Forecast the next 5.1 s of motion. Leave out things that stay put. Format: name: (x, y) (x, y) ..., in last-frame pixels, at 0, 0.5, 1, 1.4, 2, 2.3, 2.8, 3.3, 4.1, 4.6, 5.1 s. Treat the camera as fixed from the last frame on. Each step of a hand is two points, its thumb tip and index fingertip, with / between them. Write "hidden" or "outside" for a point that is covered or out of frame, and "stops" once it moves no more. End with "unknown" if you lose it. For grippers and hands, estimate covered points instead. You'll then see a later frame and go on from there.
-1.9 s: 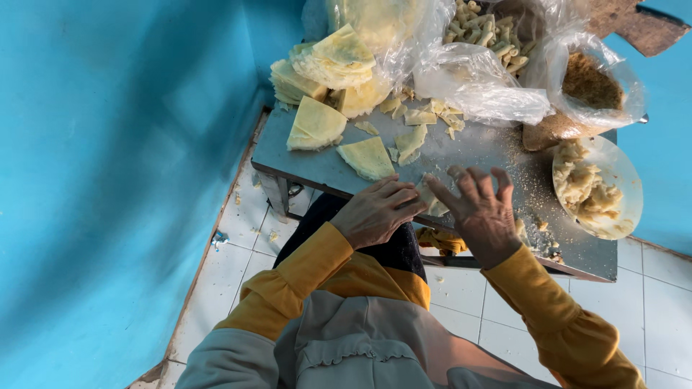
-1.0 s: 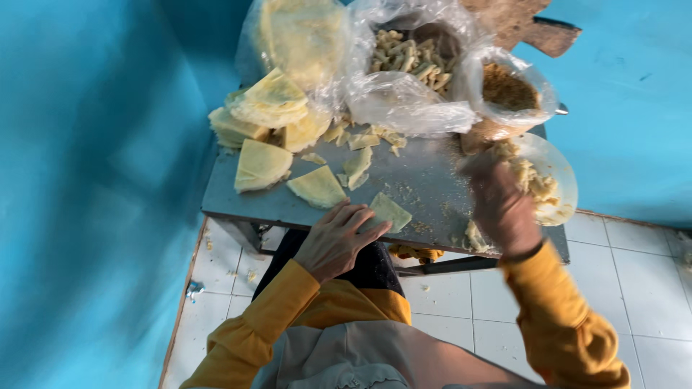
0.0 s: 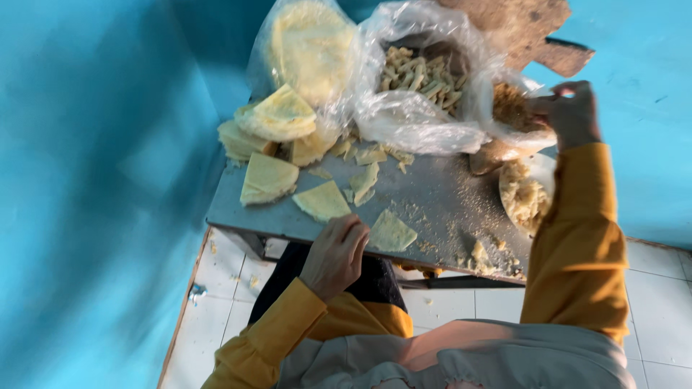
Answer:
thin triangular pastry wrapper: (393, 232) (386, 229) (394, 229) (392, 229) (391, 215) (393, 212) (390, 213) (388, 222) (469, 76) hidden hidden
thin triangular pastry wrapper: hidden hidden hidden hidden hidden hidden hidden hidden hidden (328, 198) (435, 159)
left hand: (370, 242)/(367, 231) (374, 237)/(367, 231) (380, 233)/(376, 232) (382, 246)/(385, 236) (382, 237)/(386, 224) (381, 233)/(382, 223) (379, 228)/(379, 220) (387, 245)/(377, 222) (320, 208)/(315, 183) (315, 208)/(315, 186) (329, 217)/(331, 210)
right hand: (522, 88)/(548, 72) (390, 229)/(397, 214) (419, 226)/(422, 214) (419, 230)/(415, 206) (397, 222)/(392, 191) (401, 226)/(399, 202) (400, 227)/(399, 201) (398, 236)/(399, 212) (485, 101)/(495, 72) (340, 197)/(342, 167) (455, 184)/(464, 163)

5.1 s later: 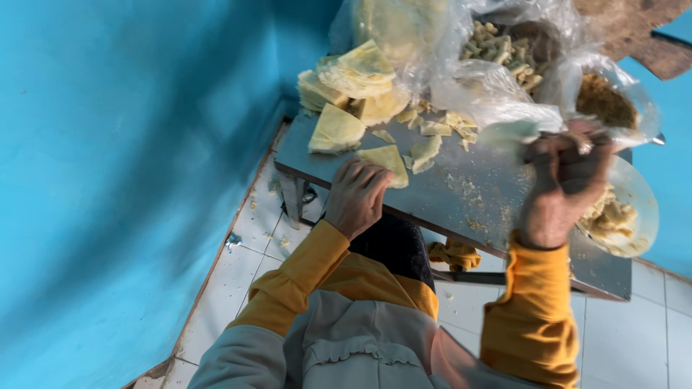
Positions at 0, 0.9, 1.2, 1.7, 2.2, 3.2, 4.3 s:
thin triangular pastry wrapper: (508, 136) (444, 209) (444, 214) (442, 209) (447, 212) (444, 211) (437, 207)
left hand: (385, 182)/(388, 175) (426, 226)/(429, 216) (426, 227)/(432, 216) (427, 228)/(431, 215) (429, 228)/(432, 217) (423, 227)/(427, 218) (419, 211)/(411, 204)
right hand: (526, 164)/(540, 144) (478, 205)/(453, 193) (466, 205)/(440, 183) (469, 197)/(466, 185) (479, 221)/(451, 205) (573, 81)/(575, 74) (443, 227)/(444, 211)

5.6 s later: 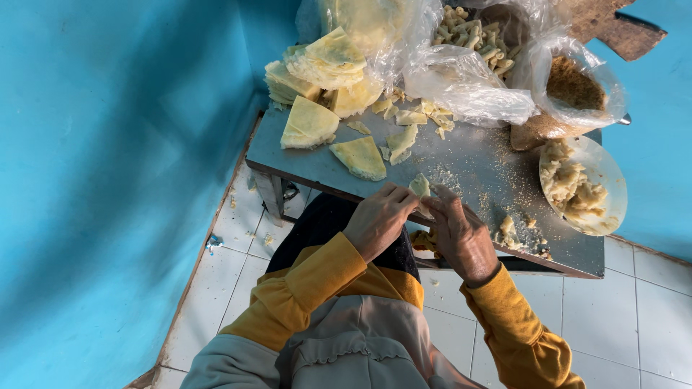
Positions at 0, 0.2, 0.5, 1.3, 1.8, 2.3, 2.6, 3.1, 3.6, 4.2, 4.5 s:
thin triangular pastry wrapper: (421, 193) (420, 190) (420, 184) (421, 182) (424, 183) (418, 175) (415, 171) hidden hidden hidden hidden
thin triangular pastry wrapper: hidden hidden hidden hidden hidden hidden hidden hidden (365, 155) (459, 121) (424, 196)
left hand: (404, 212)/(412, 203) (406, 212)/(414, 202) (406, 207)/(412, 196) (405, 204)/(406, 196) (407, 198)/(409, 184) (416, 195)/(413, 167) (371, 170)/(376, 132) (349, 155)/(352, 132) (356, 163)/(355, 139) (355, 164)/(361, 149) (406, 218)/(409, 201)
right hand: (434, 209)/(437, 186) (428, 219)/(434, 190) (426, 196)/(427, 162) (426, 197)/(438, 167) (426, 192)/(436, 158) (431, 201)/(431, 164) (426, 175)/(426, 147) (444, 115)/(433, 81) (377, 155)/(382, 127) (477, 134)/(487, 114) (450, 216)/(451, 199)

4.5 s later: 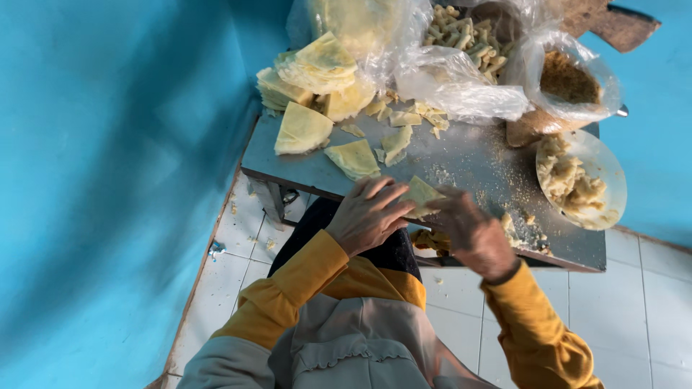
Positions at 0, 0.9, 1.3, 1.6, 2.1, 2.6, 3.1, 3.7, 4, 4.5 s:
right hand: (449, 216)/(449, 199) (538, 257)/(521, 241) (486, 219)/(459, 196) (427, 208)/(418, 175) (451, 214)/(438, 194) (533, 75)/(532, 56) (531, 79)/(539, 67) (518, 142)/(515, 121) (413, 212)/(413, 200) (432, 220)/(434, 209)

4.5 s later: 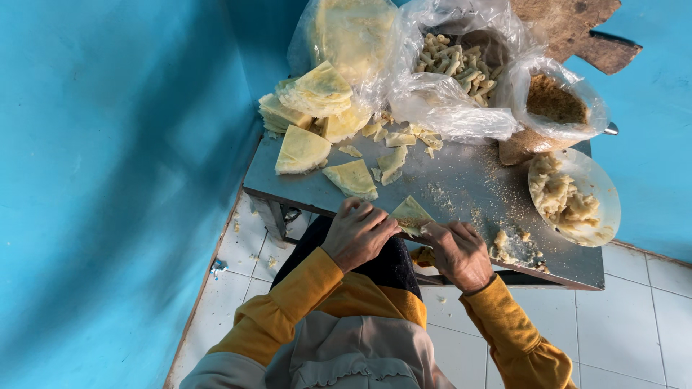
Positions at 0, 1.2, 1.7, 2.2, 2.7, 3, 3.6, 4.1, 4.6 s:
left hand: (398, 229)/(391, 224) (401, 238)/(405, 227) (402, 221)/(404, 214) (400, 219)/(402, 210) (395, 221)/(395, 211) (402, 221)/(401, 193) (343, 194)/(345, 176) (344, 196)/(347, 183) (348, 202)/(347, 192)
right hand: (429, 237)/(430, 226) (431, 231)/(442, 204) (417, 220)/(424, 182) (421, 215)/(422, 182) (418, 209)/(423, 183) (415, 225)/(420, 189) (511, 118)/(524, 103) (361, 179)/(361, 151) (358, 179)/(360, 154)

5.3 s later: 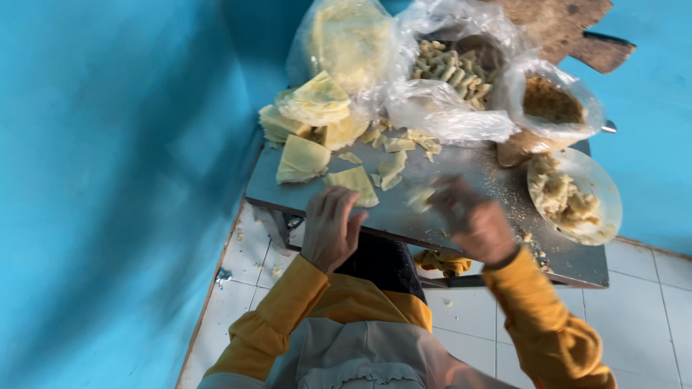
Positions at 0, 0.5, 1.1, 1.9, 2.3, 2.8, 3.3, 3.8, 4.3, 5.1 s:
thin triangular pastry wrapper: (423, 198) (419, 222) stops
left hand: (367, 216)/(363, 199) (408, 243)/(403, 231) (414, 234)/(407, 221) (406, 248)/(415, 230) (408, 247)/(414, 229) (408, 246)/(413, 230) (405, 247)/(410, 231) (405, 248)/(409, 231) (400, 230)/(389, 221) (407, 223)/(401, 221)
right hand: (451, 219)/(444, 195) (565, 261)/(551, 238) (540, 273)/(514, 247) (433, 228)/(424, 198) (437, 214)/(430, 201) (444, 223)/(422, 202) (543, 95)/(543, 83) (523, 91)/(542, 57) (493, 173)/(482, 154) (444, 217)/(446, 203)

